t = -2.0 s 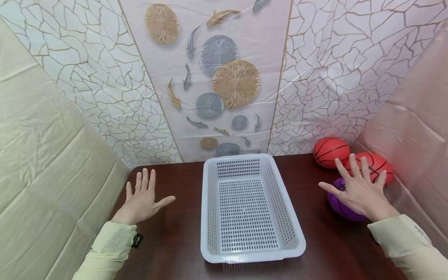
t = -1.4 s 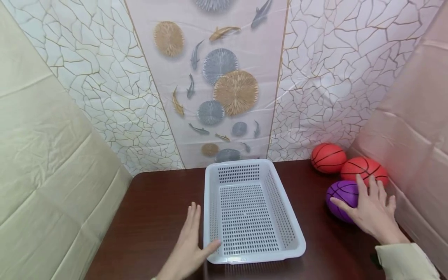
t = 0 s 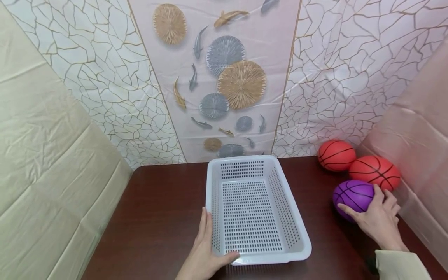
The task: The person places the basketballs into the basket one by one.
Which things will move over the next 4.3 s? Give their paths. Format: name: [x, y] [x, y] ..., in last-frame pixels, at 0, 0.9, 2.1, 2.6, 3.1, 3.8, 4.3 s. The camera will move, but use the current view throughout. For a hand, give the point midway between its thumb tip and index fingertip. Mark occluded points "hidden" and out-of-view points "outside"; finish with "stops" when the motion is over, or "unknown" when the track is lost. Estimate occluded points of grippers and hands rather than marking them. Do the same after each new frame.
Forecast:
purple basketball: [354, 200] [352, 200] [328, 187] [317, 176] [301, 169] [284, 167] [271, 167]
right hand: [361, 193] [358, 192] [335, 179] [323, 169] [307, 162] [288, 162] [277, 162]

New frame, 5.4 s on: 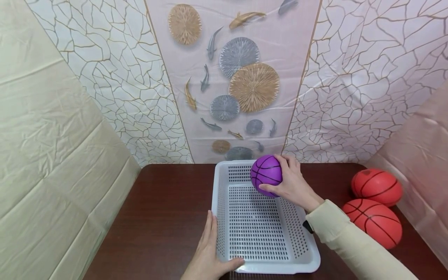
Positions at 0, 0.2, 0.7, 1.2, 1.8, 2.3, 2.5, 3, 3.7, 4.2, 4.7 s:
purple basketball: [268, 176] [267, 176] [261, 178] [260, 180] [259, 179] [257, 185] [257, 185] [257, 188] [242, 198] stops
right hand: [271, 170] [269, 170] [266, 171] [264, 172] [263, 174] [260, 179] [261, 179] [264, 179] [278, 182] [316, 181] [384, 204]

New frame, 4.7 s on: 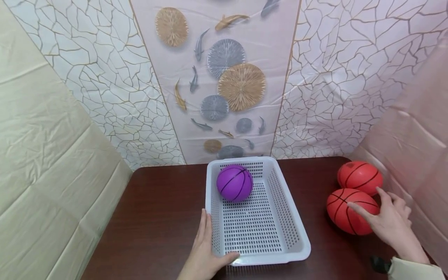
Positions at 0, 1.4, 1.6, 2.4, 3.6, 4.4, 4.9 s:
large red basketball: [354, 212] [351, 211] [352, 211] [349, 208] [295, 185] [269, 196] [254, 210]
right hand: [366, 192] [360, 198] [360, 198] [359, 196] [302, 177] [272, 190] [256, 204]

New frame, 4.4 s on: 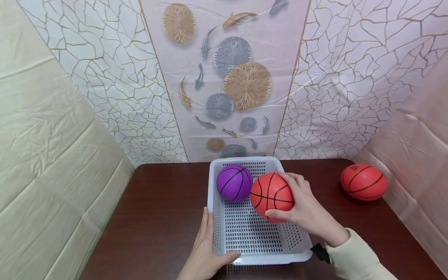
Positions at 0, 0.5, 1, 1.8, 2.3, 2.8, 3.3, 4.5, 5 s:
large red basketball: [273, 197] [257, 211] [251, 214] [242, 211] [242, 223] [250, 216] stops
right hand: [275, 191] [259, 204] [252, 208] [242, 205] [243, 212] [260, 209] [311, 183] [367, 169] [365, 171]

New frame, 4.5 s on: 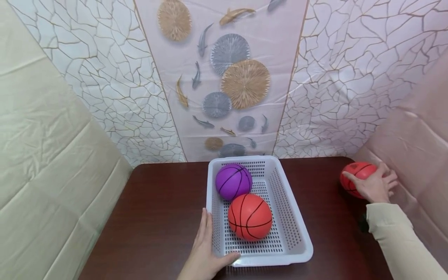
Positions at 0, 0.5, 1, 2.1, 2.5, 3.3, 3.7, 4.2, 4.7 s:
red basketball with logo: [361, 180] [360, 179] [352, 177] [289, 168] [279, 170] [267, 172] [267, 179] [265, 182] [266, 182]
right hand: [367, 168] [365, 170] [358, 169] [293, 162] [282, 164] [275, 171] [275, 176] [278, 181] [277, 181]

